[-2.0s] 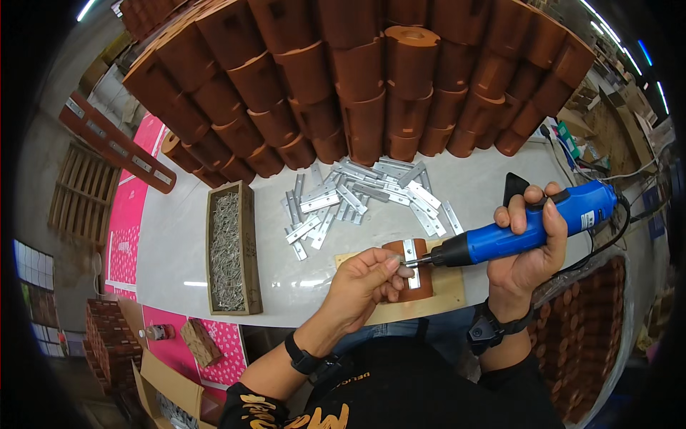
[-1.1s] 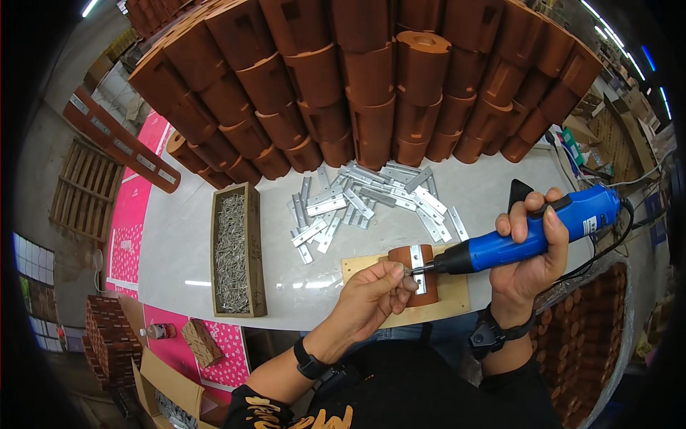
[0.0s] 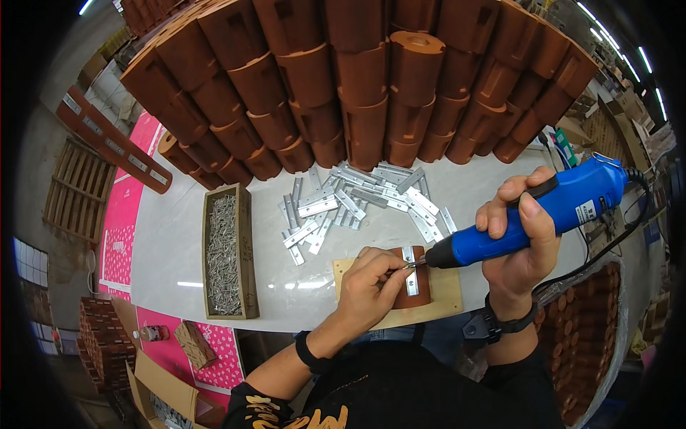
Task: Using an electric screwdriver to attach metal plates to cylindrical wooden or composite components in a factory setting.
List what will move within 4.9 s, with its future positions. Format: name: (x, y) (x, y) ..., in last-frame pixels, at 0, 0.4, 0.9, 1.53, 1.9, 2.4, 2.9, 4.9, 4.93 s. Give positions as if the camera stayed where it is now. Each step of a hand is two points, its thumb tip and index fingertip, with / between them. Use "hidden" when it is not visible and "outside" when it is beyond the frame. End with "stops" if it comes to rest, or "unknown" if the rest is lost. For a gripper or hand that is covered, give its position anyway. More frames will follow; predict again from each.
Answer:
blue electric screwdriver: (533, 218) (533, 215) (518, 211) (511, 216) (506, 208) (498, 205) (494, 207) (510, 267) (510, 267)
silver metal plate: (350, 204) (350, 204) (350, 204) (350, 204) (350, 204) (350, 204) (350, 204) (399, 238) (400, 241)
left hand: (407, 272)/(405, 267) (407, 272)/(405, 267) (418, 269)/(413, 258) (418, 268)/(413, 256) (417, 266)/(413, 253) (418, 269)/(414, 251) (418, 279)/(402, 236) (398, 217)/(393, 210) (399, 224)/(393, 215)
right hand: (531, 206)/(535, 173) (528, 203)/(532, 171) (462, 218)/(485, 180) (442, 223)/(465, 193) (445, 216)/(468, 184) (435, 219)/(453, 193) (437, 230)/(451, 189) (490, 267)/(495, 245) (489, 267)/(495, 245)

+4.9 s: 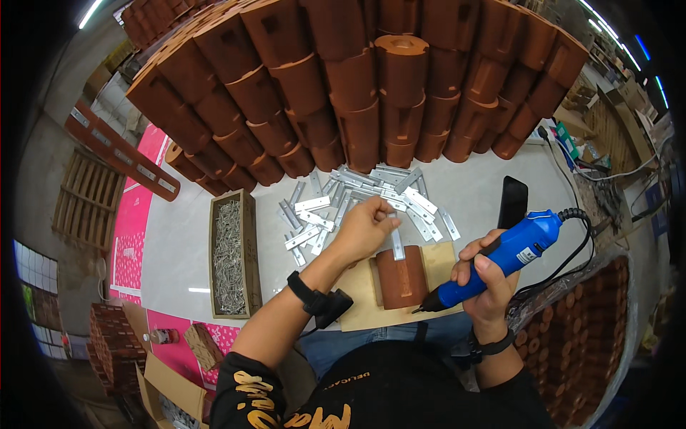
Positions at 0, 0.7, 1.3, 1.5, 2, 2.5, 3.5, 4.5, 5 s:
blue electric screwdriver: (504, 261) (534, 253) (465, 227) (462, 231) (529, 231) (525, 222) (545, 212) (524, 205) (524, 203)
silver metal plate: (397, 239) (415, 266) (416, 266) (416, 266) (416, 266) (411, 271) stops
left hand: (397, 223)/(391, 214) (416, 303)/(411, 237) (223, 272)/(222, 267) (221, 273)/(219, 270) (280, 278)/(277, 265) (408, 291)/(415, 247) (400, 272)/(391, 254) (399, 274)/(400, 267) (403, 276)/(400, 271)
right hand: (482, 261)/(488, 238) (524, 248)/(530, 228) (437, 238)/(443, 219) (433, 242)/(436, 226) (510, 221)/(518, 205) (533, 206)/(525, 184) (529, 202)/(532, 177) (528, 187)/(523, 171) (528, 184)/(522, 170)

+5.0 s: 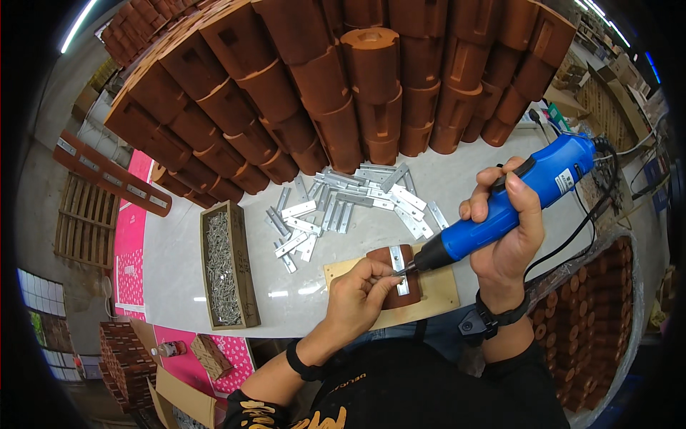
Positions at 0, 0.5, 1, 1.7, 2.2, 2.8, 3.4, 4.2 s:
blue electric screwdriver: (512, 201) (510, 192) (508, 195) (498, 193) (512, 222) (495, 218) (492, 200) (541, 232)
left hand: (393, 279)/(390, 274) (402, 267)/(395, 264) (409, 269)/(401, 253) (409, 265)/(401, 255) (408, 265)/(406, 255) (407, 264)/(403, 255) (408, 263)/(403, 253) (218, 289)/(212, 281)
right hand: (517, 180)/(510, 164) (505, 169)/(502, 157) (463, 194)/(475, 167) (446, 196)/(459, 169) (460, 222)/(484, 189) (435, 225)/(457, 192) (435, 207)/(456, 180) (530, 228)/(542, 195)

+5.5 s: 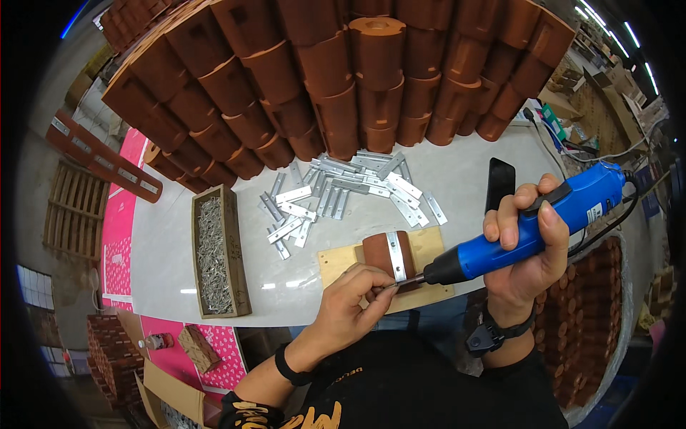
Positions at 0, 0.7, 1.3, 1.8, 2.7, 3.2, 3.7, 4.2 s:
blue electric screwdriver: (534, 225) (527, 216) (522, 241) (517, 240) (516, 263) (511, 266) (507, 239) (501, 250)
left hand: (390, 292)/(391, 284) (395, 292)/(397, 287) (404, 280)/(403, 266) (406, 280)/(402, 265) (405, 276)/(399, 260) (404, 275)/(402, 263) (412, 279)/(406, 253) (409, 277)/(405, 245)
right hand: (550, 215)/(546, 180) (535, 203)/(530, 173) (470, 244)/(498, 207) (457, 243)/(486, 210) (474, 266)/(497, 231) (452, 267)/(481, 234) (446, 248)/(471, 216) (432, 269)/(457, 226)

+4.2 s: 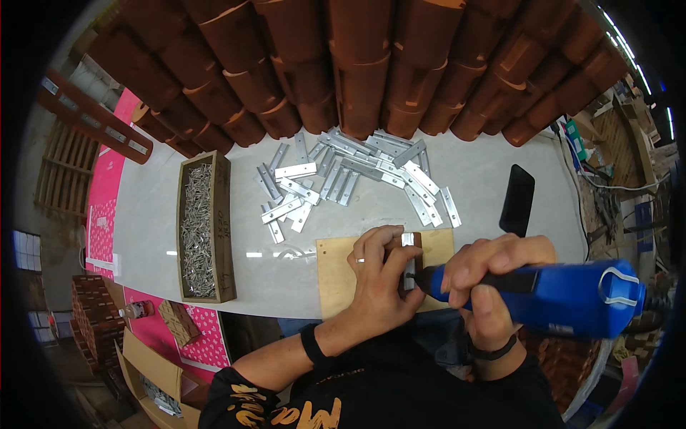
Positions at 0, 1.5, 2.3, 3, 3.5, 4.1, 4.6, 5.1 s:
blue electric screwdriver: (541, 295) (545, 254) (557, 260) (522, 277) (463, 268) (435, 270) (440, 265) (496, 243)
silver metal plate: (362, 168) (362, 168) (362, 168) (362, 168) (376, 189) (394, 215) (410, 262) (411, 265)
left hand: (415, 282)/(418, 249) (411, 265)/(403, 230) (397, 303)/(397, 217) (347, 201)/(336, 191) (373, 175)/(375, 166) (392, 205)/(391, 186) (397, 259)/(401, 227) (201, 241)/(198, 230)
right hand: (461, 301)/(499, 258) (478, 244)/(505, 212) (558, 250)/(569, 226) (494, 277)/(510, 254) (445, 291)/(454, 268) (410, 302)/(433, 268) (414, 299)/(437, 264) (471, 257)/(474, 238)

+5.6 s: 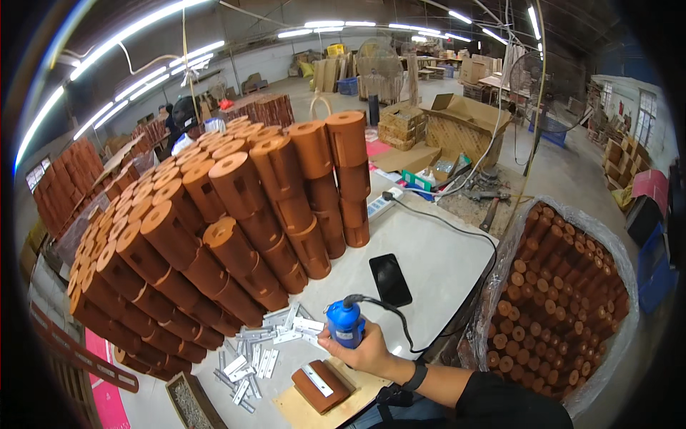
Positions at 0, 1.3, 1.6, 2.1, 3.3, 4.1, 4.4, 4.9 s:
blue electric screwdriver: (345, 324) (342, 312) (332, 303) (325, 305) (312, 310) (387, 302) (380, 309) (369, 312)
left hand: outside (330, 384)/(322, 382) (323, 369)/(315, 366) (327, 370)/(312, 364) (326, 368)/(316, 360) outside outside outside
right hand: (323, 342)/(326, 322) (319, 319)/(324, 292) (304, 314)/(306, 288) (294, 319)/(301, 292) (284, 328)/(287, 309) (375, 297)/(377, 273) (361, 312)/(363, 290) (355, 308)/(355, 288)

